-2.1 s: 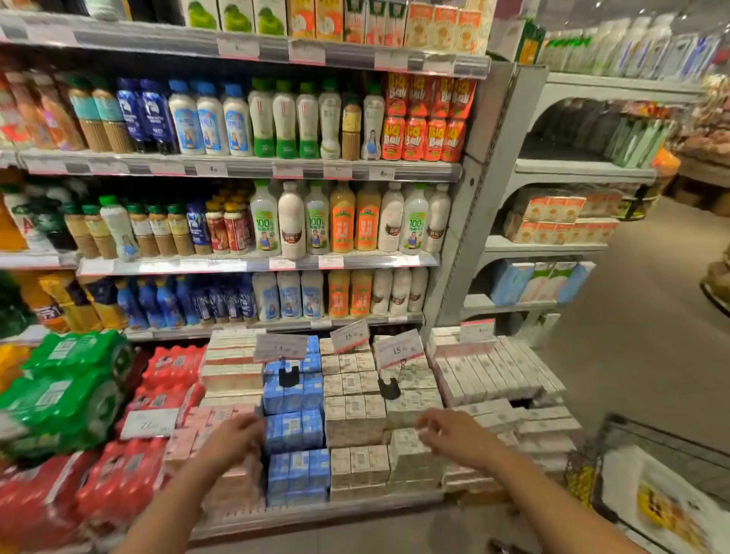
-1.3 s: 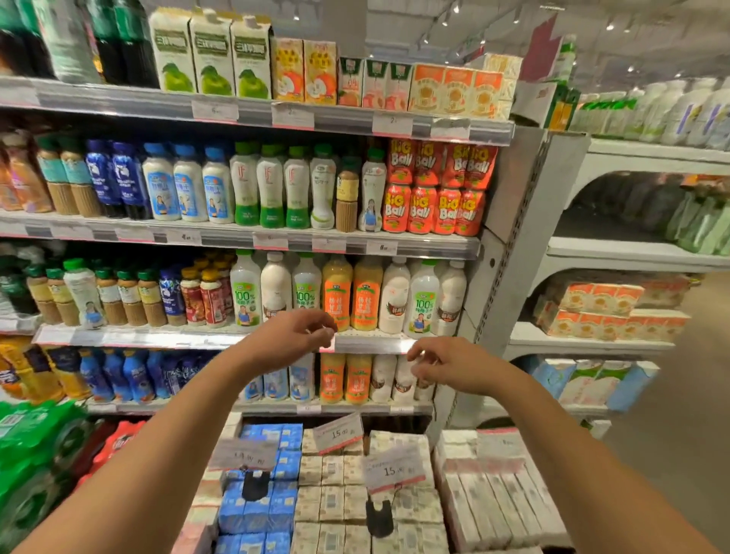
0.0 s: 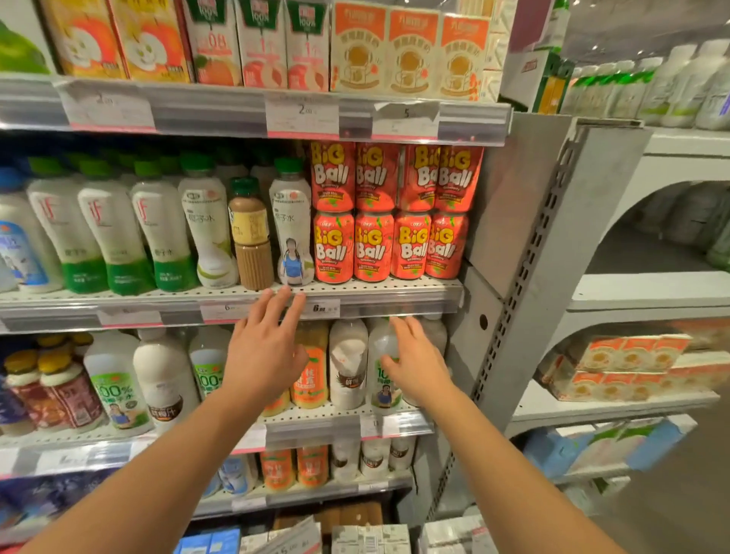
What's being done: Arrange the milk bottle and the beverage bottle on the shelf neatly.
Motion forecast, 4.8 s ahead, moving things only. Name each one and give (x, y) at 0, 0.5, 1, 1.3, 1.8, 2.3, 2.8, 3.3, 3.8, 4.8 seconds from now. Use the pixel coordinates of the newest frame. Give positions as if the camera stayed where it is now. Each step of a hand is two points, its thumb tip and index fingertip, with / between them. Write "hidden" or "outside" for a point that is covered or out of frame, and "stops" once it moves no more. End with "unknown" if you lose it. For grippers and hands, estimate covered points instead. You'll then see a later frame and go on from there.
large green-capped 100% coconut water bottle: (386, 366) (386, 365) (384, 393) (381, 443) (304, 485) (234, 498) (207, 499) (191, 471) (134, 411) (149, 384)
white coconut milk bottle with white cap: (165, 378) (165, 378) (165, 378) (165, 378) (165, 378) (170, 385) (178, 392) (154, 427) (8, 482) (7, 535)
left hand: (299, 350)/(297, 299) (296, 350)/(296, 295) (291, 352)/(297, 296) (289, 353)/(295, 297) (206, 381)/(211, 376) (144, 366)/(132, 349) (174, 367)/(146, 351) (135, 414)/(118, 389) outside outside
right hand: (384, 355)/(392, 325) (376, 332)/(400, 336) (379, 373)/(396, 364) (376, 417)/(391, 406) (301, 455)/(318, 450) (229, 467)/(248, 454) (200, 465)/(217, 452) (195, 434)/(205, 419) (136, 375)/(142, 365) (139, 352)/(169, 345)

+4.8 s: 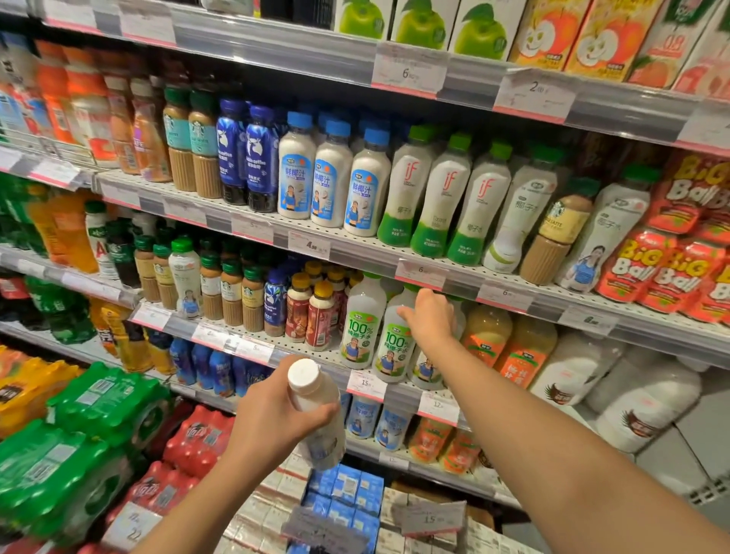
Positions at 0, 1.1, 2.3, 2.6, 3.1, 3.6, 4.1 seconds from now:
white coconut milk bottle with white cap: (318, 416) (490, 419) (650, 429) (619, 407) (612, 403) (610, 400) (608, 390)
left hand: (336, 409)/(313, 377) (535, 406)/(495, 378) (527, 340)/(537, 287) (519, 343)/(533, 286) stops
right hand: (401, 306)/(421, 308) (473, 457)/(508, 405) (635, 440)/(669, 426) (604, 417)/(638, 402) (598, 409)/(636, 391) (595, 422)/(630, 429) (594, 410)/(622, 420)

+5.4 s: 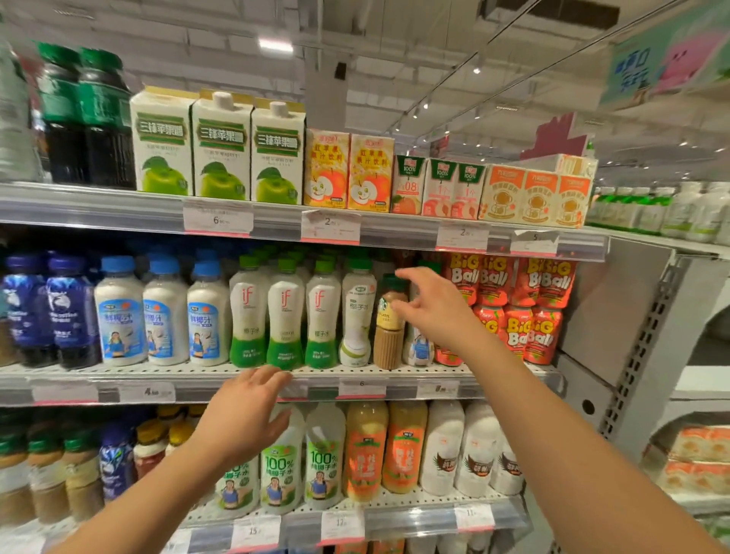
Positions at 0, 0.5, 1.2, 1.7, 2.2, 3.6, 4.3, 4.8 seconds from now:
Starbucks milk coffee bottle with yellow label: (390, 324) (386, 326) (383, 346) (347, 486) outside outside outside outside
left hand: (291, 408)/(291, 374) (257, 431)/(263, 407) (263, 434)/(265, 412) outside outside outside outside outside
right hand: (392, 300)/(393, 271) (379, 293)/(386, 274) (382, 345)/(390, 320) (335, 458)/(350, 440) (176, 539)/(200, 503) outside outside outside

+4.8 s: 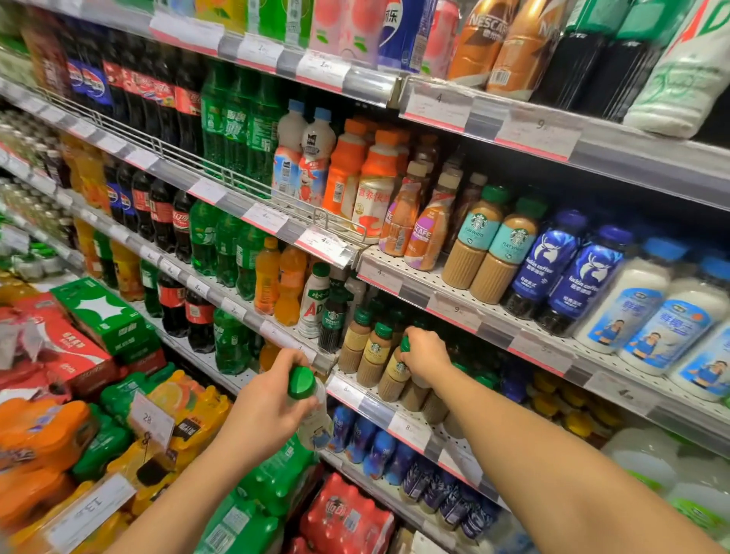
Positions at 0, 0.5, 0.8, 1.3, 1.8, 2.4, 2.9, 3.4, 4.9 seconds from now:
small white coconut water bottle with green cap: (311, 411) (321, 416) (352, 418) (534, 497) outside outside outside outside outside
left hand: (318, 398)/(307, 373) (330, 404)/(320, 381) (364, 405)/(353, 377) (561, 470)/(522, 418) outside outside outside outside outside
right hand: (404, 352)/(407, 338) (400, 346)/(407, 327) (415, 374)/(418, 352) (527, 516)/(530, 472) outside outside outside outside outside

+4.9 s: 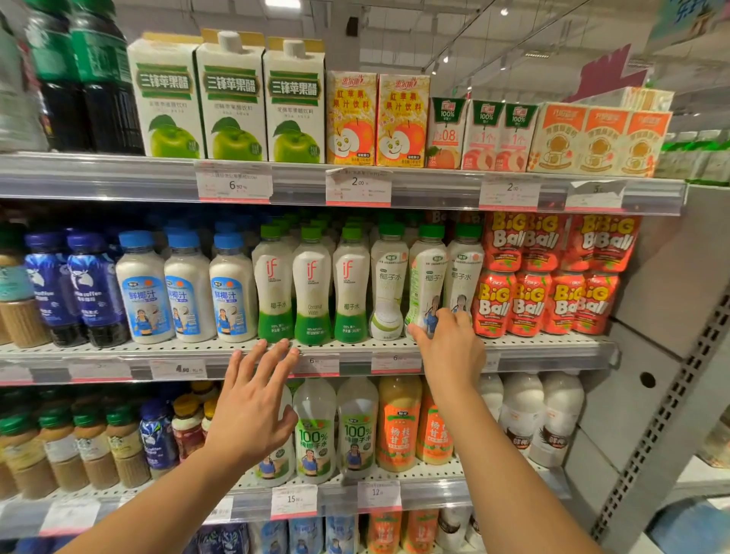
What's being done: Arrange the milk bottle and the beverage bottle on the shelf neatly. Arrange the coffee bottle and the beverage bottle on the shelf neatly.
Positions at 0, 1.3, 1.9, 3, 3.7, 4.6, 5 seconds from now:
white AD milk drink bottle with green cap: (11, 91) (11, 91) (11, 91) (27, 59) outside outside outside
left hand: (294, 412)/(293, 350) (73, 283)/(100, 281) outside outside outside outside outside
right hand: (412, 323)/(442, 319) (237, 357)/(248, 330) outside outside outside outside outside

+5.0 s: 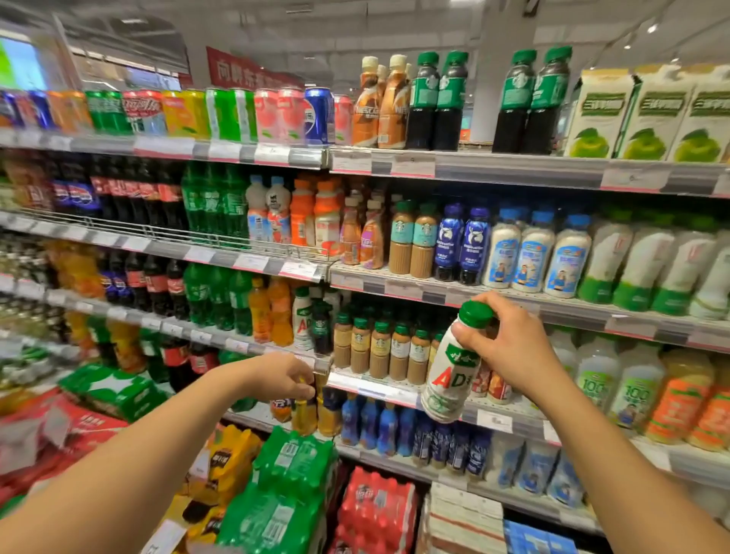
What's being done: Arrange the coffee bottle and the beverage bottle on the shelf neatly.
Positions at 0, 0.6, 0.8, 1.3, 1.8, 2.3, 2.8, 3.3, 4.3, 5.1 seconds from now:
white AD milk drink bottle with green cap: (456, 363) (333, 313) (325, 312) (309, 305) (297, 311) (299, 316) (303, 314) (295, 305) (294, 276) hidden
Starbucks black coffee bottle with green label: (322, 328) (322, 328) (322, 328) (315, 327) (262, 327) (246, 335) (257, 334) (268, 331) (405, 247) (494, 114)
left hand: (316, 391)/(313, 381) (306, 319)/(311, 301) (317, 312)/(314, 309) (308, 321)/(311, 312) (259, 311)/(261, 298) (240, 320)/(242, 305) (253, 321)/(255, 305) (265, 315)/(266, 301) (355, 203)/(363, 190) (390, 206)/(407, 162)
right hand: (452, 327)/(466, 316) (349, 314)/(361, 303) (340, 317)/(353, 308) (326, 310)/(334, 299) (307, 307)/(319, 295) (311, 309)/(329, 301) (318, 307)/(320, 305) (306, 314)/(318, 300) (390, 248)/(402, 235) (480, 120)/(494, 108)

